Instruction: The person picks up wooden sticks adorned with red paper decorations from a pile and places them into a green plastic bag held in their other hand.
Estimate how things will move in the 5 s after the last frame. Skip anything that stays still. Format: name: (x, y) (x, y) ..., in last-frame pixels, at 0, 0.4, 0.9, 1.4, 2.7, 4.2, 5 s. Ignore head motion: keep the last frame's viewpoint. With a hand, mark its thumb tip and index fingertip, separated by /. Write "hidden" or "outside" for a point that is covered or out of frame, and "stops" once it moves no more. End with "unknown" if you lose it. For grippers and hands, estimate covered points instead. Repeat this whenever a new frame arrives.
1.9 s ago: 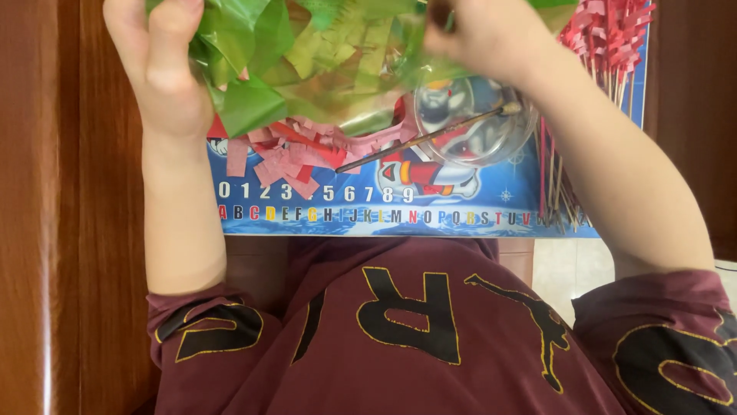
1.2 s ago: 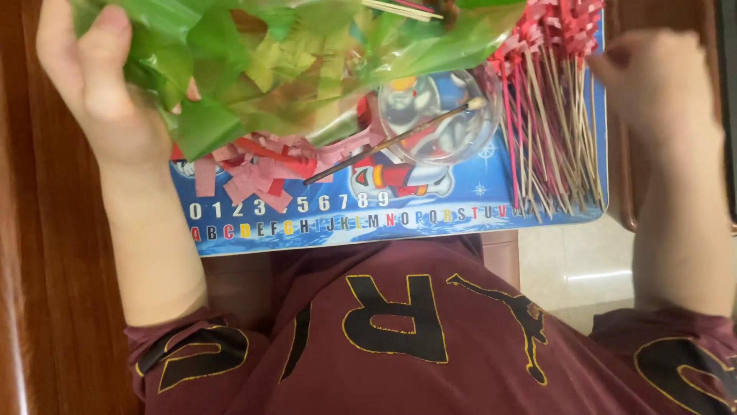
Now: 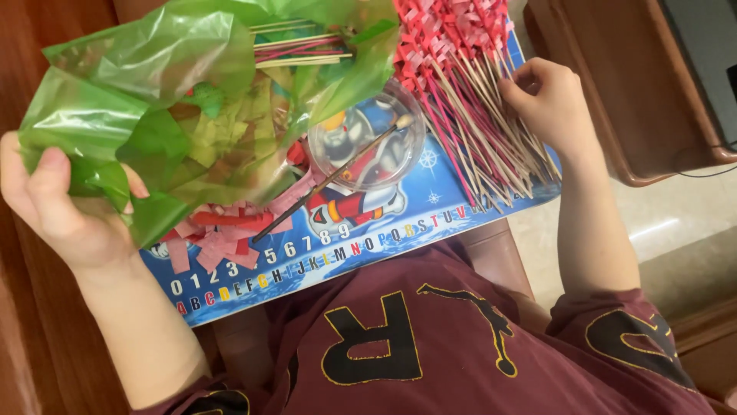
green plastic bag: (201, 104) (202, 96) (194, 99) (195, 102) (233, 114) (208, 126) (203, 106)
wooden sticks with red paper fringe: (502, 69) (553, 41) (617, 44) (650, 26) (354, 111) hidden hidden
left hand: (53, 159)/(74, 160) (54, 157)/(78, 163) (43, 164)/(60, 146) (46, 165)/(68, 151) (58, 142)/(64, 125) (18, 149)/(39, 136) (47, 163)/(59, 139)
right hand: (503, 82)/(511, 87) (544, 75)/(535, 80) (608, 62)/(584, 50) (641, 46)/(614, 42) (417, 114)/(431, 108) (497, 8)/(496, 10) (509, 78)/(510, 71)

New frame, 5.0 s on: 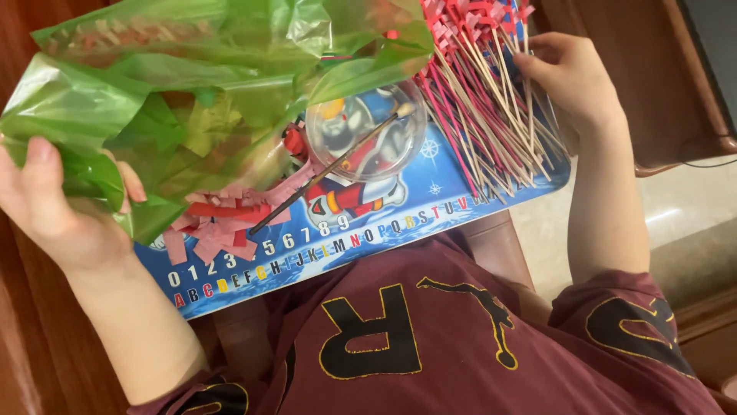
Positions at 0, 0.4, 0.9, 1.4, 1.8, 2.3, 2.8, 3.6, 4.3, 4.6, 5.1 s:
green plastic bag: (201, 92) (201, 90) (198, 78) (213, 82) (209, 85) (222, 86) (221, 86) (216, 91) (216, 93) (212, 88) (200, 93)
small bunch of red paper-fringed sticks: (525, 35) (538, 34) (530, 33) (533, 34) (536, 33) (560, 23) (530, 53) (512, 52) (538, 54) (536, 51) (556, 26)
left hand: (44, 153)/(54, 128) (46, 154)/(56, 136) (41, 146)/(56, 137) (47, 153)/(67, 156) (49, 152)/(65, 149) (63, 149)/(81, 152) (64, 154)/(81, 158) (58, 154)/(77, 155) (57, 153)/(76, 155) (51, 155)/(74, 160) (45, 162)/(60, 150)
right hand: (522, 59)/(524, 52) (524, 55)/(519, 59) (512, 64)/(515, 64) (517, 65)/(518, 56) (517, 58)/(523, 55) (546, 41)/(535, 49) (519, 75)/(518, 67) (514, 79)/(511, 80) (529, 74)/(524, 83) (529, 73)/(522, 82) (546, 53)/(537, 62)

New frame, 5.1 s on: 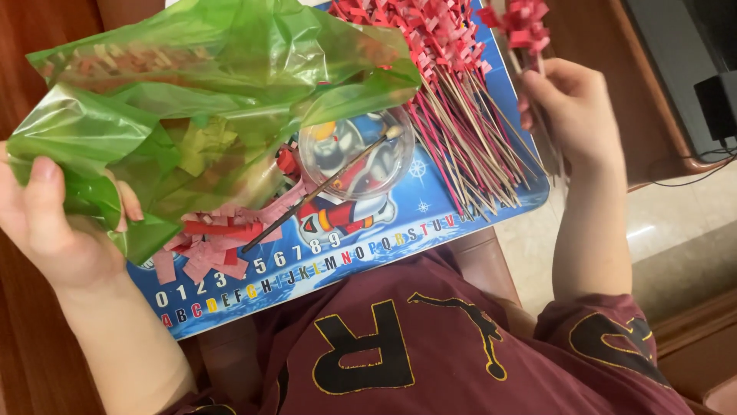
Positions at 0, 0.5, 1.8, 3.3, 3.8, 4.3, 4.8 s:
green plastic bag: (201, 106) (200, 114) (238, 116) (186, 135) (170, 141) (162, 145) (183, 127)
small bunch of red paper-fringed sticks: (532, 52) (509, 61) (364, 140) (299, 87) (298, 74) (234, 75) (231, 74)
left hand: (47, 169)/(62, 158) (32, 162)/(44, 150) (145, 173)/(143, 194) (17, 151)/(61, 133) outside/(36, 157) outside/(47, 169) (36, 143)/(53, 111)
right hand: (524, 76)/(516, 83) (535, 86)/(525, 91) (438, 137)/(426, 122) (319, 99)/(318, 94) (286, 56)/(294, 56) (240, 82)/(236, 77) unknown

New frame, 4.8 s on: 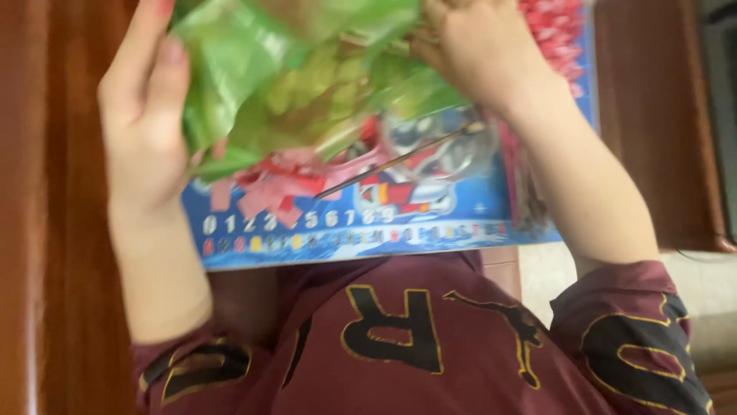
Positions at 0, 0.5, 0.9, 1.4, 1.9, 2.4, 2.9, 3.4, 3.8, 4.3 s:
green plastic bag: (305, 69) (329, 45) (327, 49) (337, 56) (332, 54) (326, 53) (328, 55) stops
wooden sticks with red paper fringe: hidden hidden hidden hidden hidden hidden (568, 99) (581, 89) (584, 88) (595, 87)
left hand: (171, 43)/(191, 16) (201, 61)/(229, 53) (198, 63)/(232, 102) (189, 66)/(239, 111) (175, 67)/(223, 111) (170, 68)/(220, 111) (172, 72)/(221, 110) (170, 75)/(219, 117) (168, 71)/(220, 117) (157, 75)/(211, 115)

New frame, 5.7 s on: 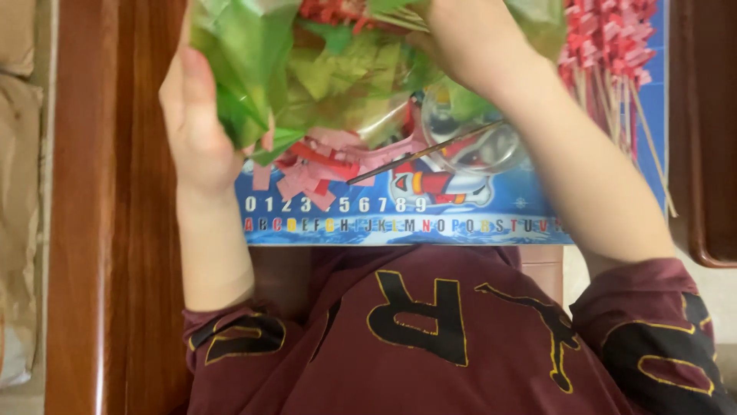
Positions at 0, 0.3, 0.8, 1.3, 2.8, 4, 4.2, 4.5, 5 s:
green plastic bag: (351, 63) (345, 55) (352, 33) (355, 37) (302, 50) (341, 61) (340, 49) (329, 43) (337, 37)
wooden sticks with red paper fringe: (403, 17) (420, 38) (420, 38) (420, 38) (420, 38) hidden hidden hidden hidden
wooden stick with red paper fringe: hidden hidden hidden (597, 85) (479, 141) (403, 51) (386, 40) (414, 39) hidden
left hand: (183, 54)/(221, 6) (177, 50)/(213, 6) (178, 58)/(217, 30) (181, 57)/(231, 51) (153, 111)/(154, 80) (246, 84)/(250, 48) (233, 84)/(233, 30) (217, 93)/(208, 41) (214, 83)/(205, 46)
right hand: (415, 44)/(427, 20) (590, 43)/(587, 21) (581, 107)/(598, 109) (595, 105)/(604, 109) (558, 177)/(538, 155) (423, 42)/(415, 33) (407, 59)/(408, 39) (535, 58)/(527, 38) (635, 102)/(643, 101)

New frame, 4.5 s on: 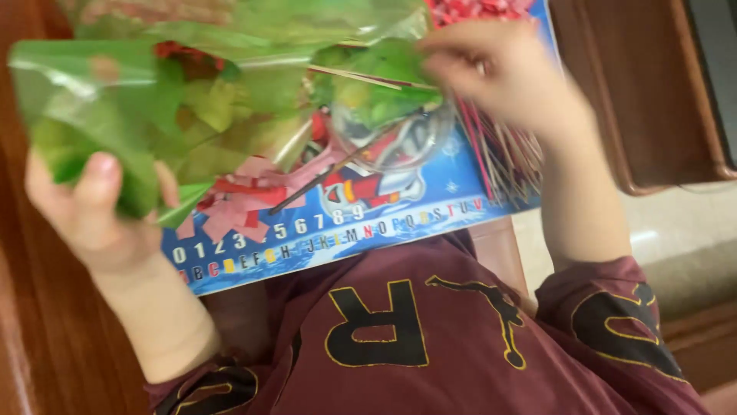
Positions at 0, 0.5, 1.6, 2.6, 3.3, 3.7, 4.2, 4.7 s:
green plastic bag: (225, 92) (237, 82) (235, 82) (236, 91) (227, 99) (233, 97) (230, 96) (229, 81)
pair of red paper-fringed sticks: hidden (537, 61) (584, 52) (460, 137) (312, 120) (301, 81) (286, 89) (299, 93)
left hand: (108, 172)/(88, 118) (104, 160)/(88, 122) (103, 166)/(88, 132) (114, 153)/(82, 94) (117, 151)/(68, 75) (125, 161)/(69, 77) (119, 168)/(64, 76) (113, 163)/(58, 85)
right hand: (436, 67)/(425, 49) (546, 85)/(553, 82) (585, 74)/(583, 70) (533, 153)/(524, 133) (349, 117)/(346, 105) (303, 92)/(306, 90) (335, 113)/(335, 92) (522, 103)/(536, 95)

